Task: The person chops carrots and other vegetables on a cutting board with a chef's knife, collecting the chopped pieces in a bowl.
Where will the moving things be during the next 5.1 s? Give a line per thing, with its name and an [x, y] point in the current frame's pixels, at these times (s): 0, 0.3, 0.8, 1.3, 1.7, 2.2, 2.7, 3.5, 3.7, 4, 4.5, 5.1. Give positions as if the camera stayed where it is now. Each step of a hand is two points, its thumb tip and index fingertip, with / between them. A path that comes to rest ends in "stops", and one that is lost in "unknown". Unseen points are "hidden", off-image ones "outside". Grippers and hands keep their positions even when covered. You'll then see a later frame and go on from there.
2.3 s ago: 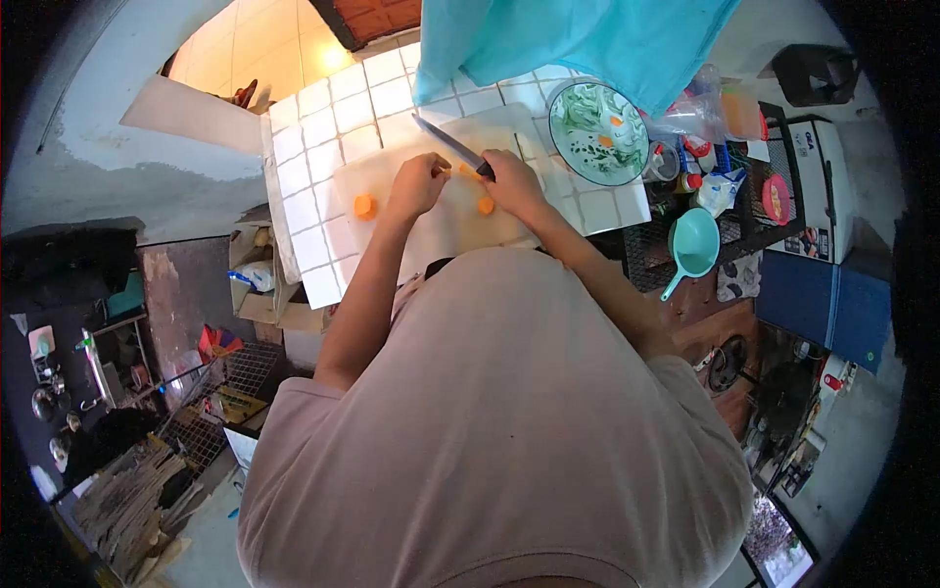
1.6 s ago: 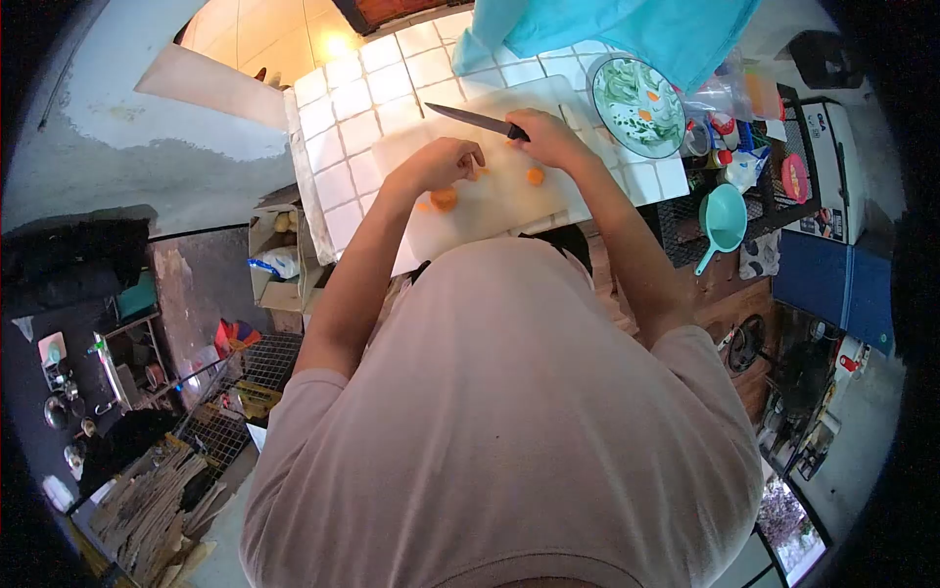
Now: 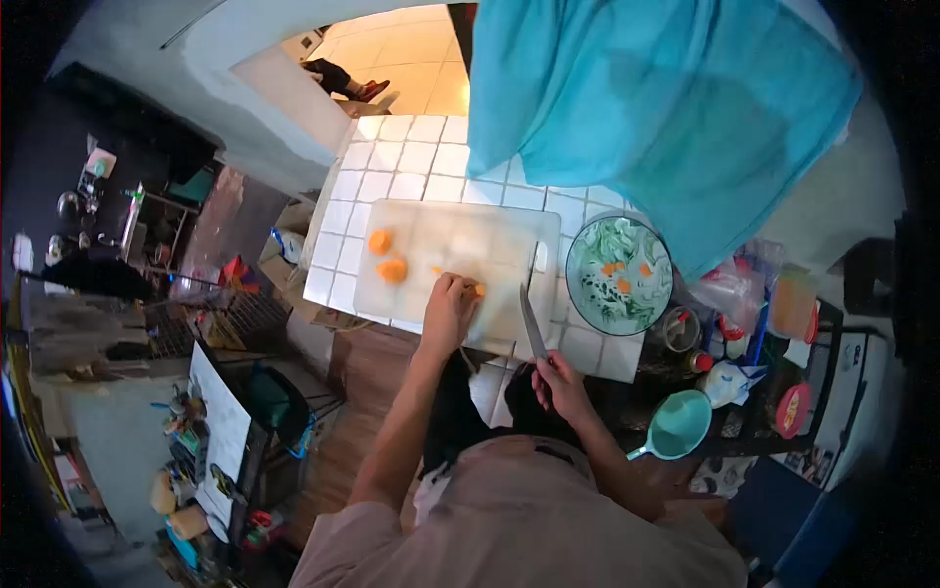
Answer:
black-handled chef's knife: [535, 335] [517, 333] [529, 339] [536, 323] [532, 325] [537, 336] [509, 331] [508, 332] [506, 332] [504, 335] stops
small carrot piece: [477, 290] [477, 294] [480, 294] [496, 299] [496, 305] [497, 308] [501, 313] [496, 308] [499, 310] hidden hidden hidden
left hand: [473, 295]/[471, 284] [473, 299]/[480, 287] [481, 297]/[488, 289] [494, 299]/[501, 293] [493, 303]/[497, 296] [491, 306]/[501, 298] [504, 254]/[507, 252] [496, 255]/[503, 252] [497, 264]/[506, 255] stops
right hand: [541, 356]/[533, 357] [519, 364]/[510, 365] [529, 366]/[521, 369] [546, 353]/[537, 357] [544, 347]/[534, 367] [539, 357]/[527, 377] [506, 354]/[494, 374] [503, 353]/[488, 372] [500, 354]/[488, 369] [500, 353]/[486, 370] [495, 352]/[486, 367] [489, 352]/[480, 366]

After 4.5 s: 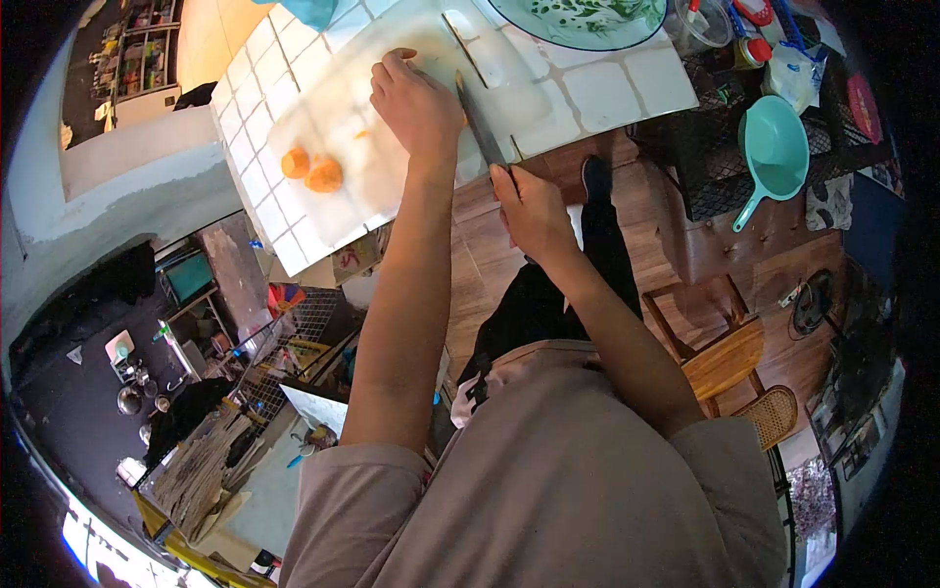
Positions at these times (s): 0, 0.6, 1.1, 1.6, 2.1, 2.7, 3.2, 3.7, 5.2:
black-handled chef's knife: [488, 144] [482, 146] [480, 142] [480, 147] [480, 154] [464, 160] [469, 169] [514, 124] [716, 5]
small carrot piece: hidden hidden [452, 117] [457, 117] [457, 117] [453, 117] [431, 118] [405, 125] outside
left hand: [414, 69]/[412, 54] [417, 72]/[414, 55] [404, 79]/[398, 67] [415, 85]/[405, 65] [415, 88]/[404, 64] [407, 78]/[399, 66] [395, 124]/[422, 125] [401, 130]/[383, 119] outside
right hand: [496, 170]/[503, 197] [487, 174]/[493, 200] [488, 177]/[496, 199] [486, 176]/[496, 201] [486, 182]/[495, 209] [471, 185]/[485, 208] [480, 175]/[501, 209] [531, 135]/[557, 173] [748, 54]/[761, 51]

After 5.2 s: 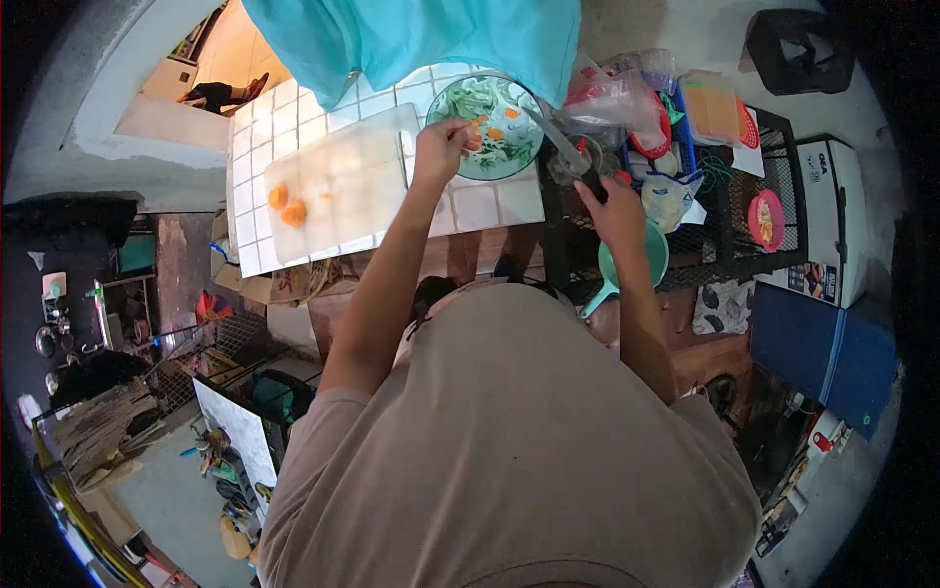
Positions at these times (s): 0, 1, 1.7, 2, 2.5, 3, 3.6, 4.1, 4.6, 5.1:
black-handled chef's knife: [568, 151] [354, 188] [277, 192] [290, 188] [403, 236] [400, 227] [395, 223] stops
large angled carrot chunk: [294, 213] [299, 214] [277, 222] [287, 228] [361, 207] [374, 209] stops
left hand: [468, 129]/[472, 128] [298, 226]/[286, 206] [261, 229]/[277, 212] [268, 238]/[282, 211] [360, 215]/[360, 197] [360, 164]/[368, 169] [359, 147]/[371, 149] [377, 159]/[374, 158] stops
right hand: [579, 185]/[601, 181] [359, 214]/[372, 221] [270, 230]/[282, 221] [281, 226]/[291, 219] [404, 258]/[398, 270] [399, 250]/[398, 264] [400, 245]/[398, 250] [394, 246]/[393, 255] stops

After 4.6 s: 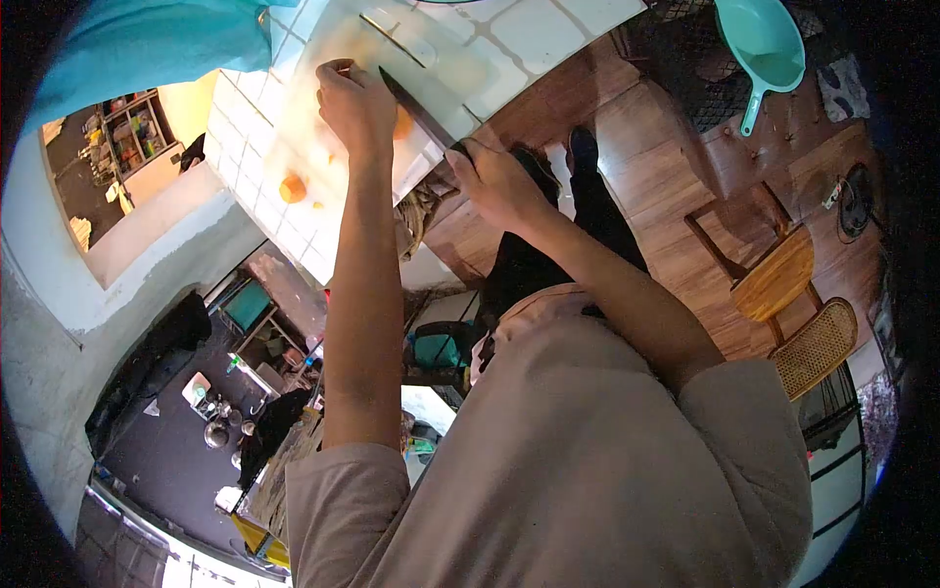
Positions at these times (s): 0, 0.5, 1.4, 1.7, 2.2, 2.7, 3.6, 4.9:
black-handled chef's knife: [429, 125] [430, 122] [441, 111] [437, 120] [433, 124] [432, 124] [421, 124] [446, 137]
large angled carrot chunk: [399, 123] [400, 122] [382, 123] [384, 122] [384, 121] [385, 122] [376, 132] [398, 141]
left hand: [358, 68]/[350, 67] [357, 71]/[350, 66] [373, 122]/[360, 108] [398, 123]/[377, 109] [399, 122]/[377, 109] [395, 123]/[377, 106] [395, 135]/[372, 113] [412, 147]/[392, 124]
right hand: [451, 153]/[462, 159] [453, 155]/[462, 162] [463, 136]/[476, 156] [457, 144]/[472, 162] [454, 148]/[471, 165] [452, 147]/[471, 166] [442, 146]/[462, 174] [466, 163]/[481, 188]

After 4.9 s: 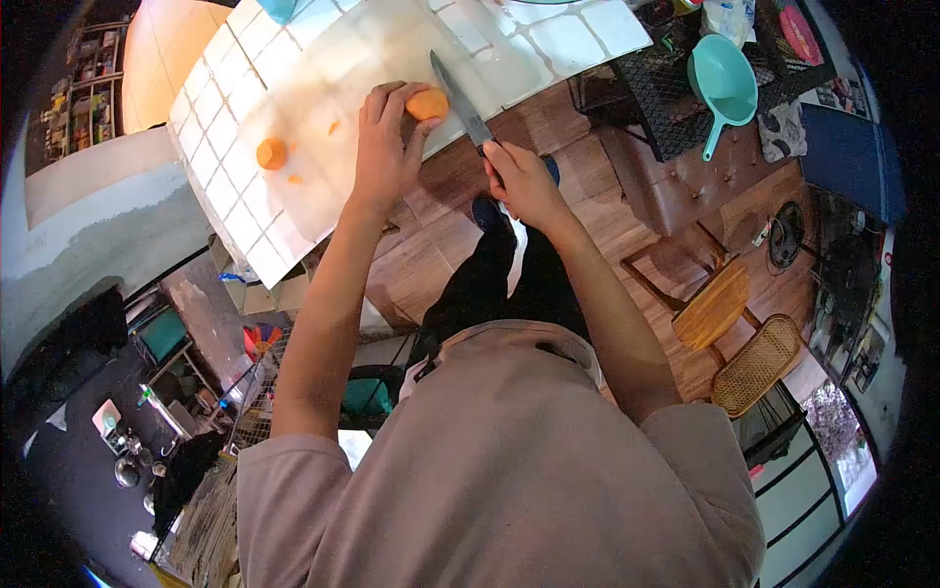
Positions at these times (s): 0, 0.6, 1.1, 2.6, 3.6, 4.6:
black-handled chef's knife: [468, 116] [468, 116] [466, 115] [466, 137] [454, 136] [402, 77]
large angled carrot chunk: [427, 104] [428, 104] [428, 103] [427, 103] [426, 104] [284, 164]
left hand: [435, 117]/[423, 88] [435, 118]/[422, 89] [435, 119]/[424, 90] [435, 120]/[426, 89] [438, 122]/[425, 90] [252, 181]/[279, 144]
right hand: [486, 143]/[490, 174] [486, 144]/[492, 179] [483, 143]/[491, 176] [479, 162]/[488, 196] [462, 156]/[472, 182] [438, 108]/[451, 89]

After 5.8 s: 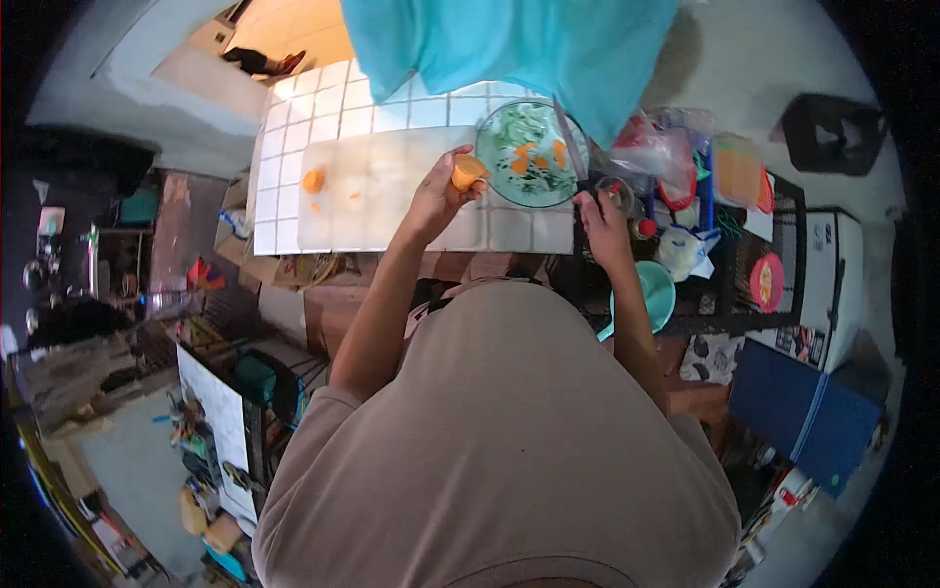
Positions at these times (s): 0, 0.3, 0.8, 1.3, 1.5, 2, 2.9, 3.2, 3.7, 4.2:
black-handled chef's knife: [573, 154] [497, 164] [438, 216] [436, 261] [444, 266] [450, 264] [436, 277] [428, 264] [417, 244] [408, 236]
large angled carrot chunk: [468, 172] [427, 181] [371, 202] [376, 208] [380, 204] [370, 208] [383, 216] [385, 221] [394, 218] [395, 216]
left hand: [449, 155]/[474, 154] [413, 172]/[432, 168] [375, 208]/[373, 193] [375, 221]/[383, 196] [378, 216]/[387, 193] [364, 218]/[377, 197] [383, 223]/[391, 204] [387, 203]/[389, 190] [400, 198]/[396, 202] [398, 200]/[395, 198]
right hand: [584, 193]/[579, 196] [509, 195]/[509, 211] [442, 246]/[438, 259] [431, 285]/[423, 295] [437, 292]/[430, 302] [443, 290]/[438, 299] [435, 297]/[428, 307] [423, 287]/[419, 295] [410, 266]/[406, 278] [404, 258]/[401, 269]

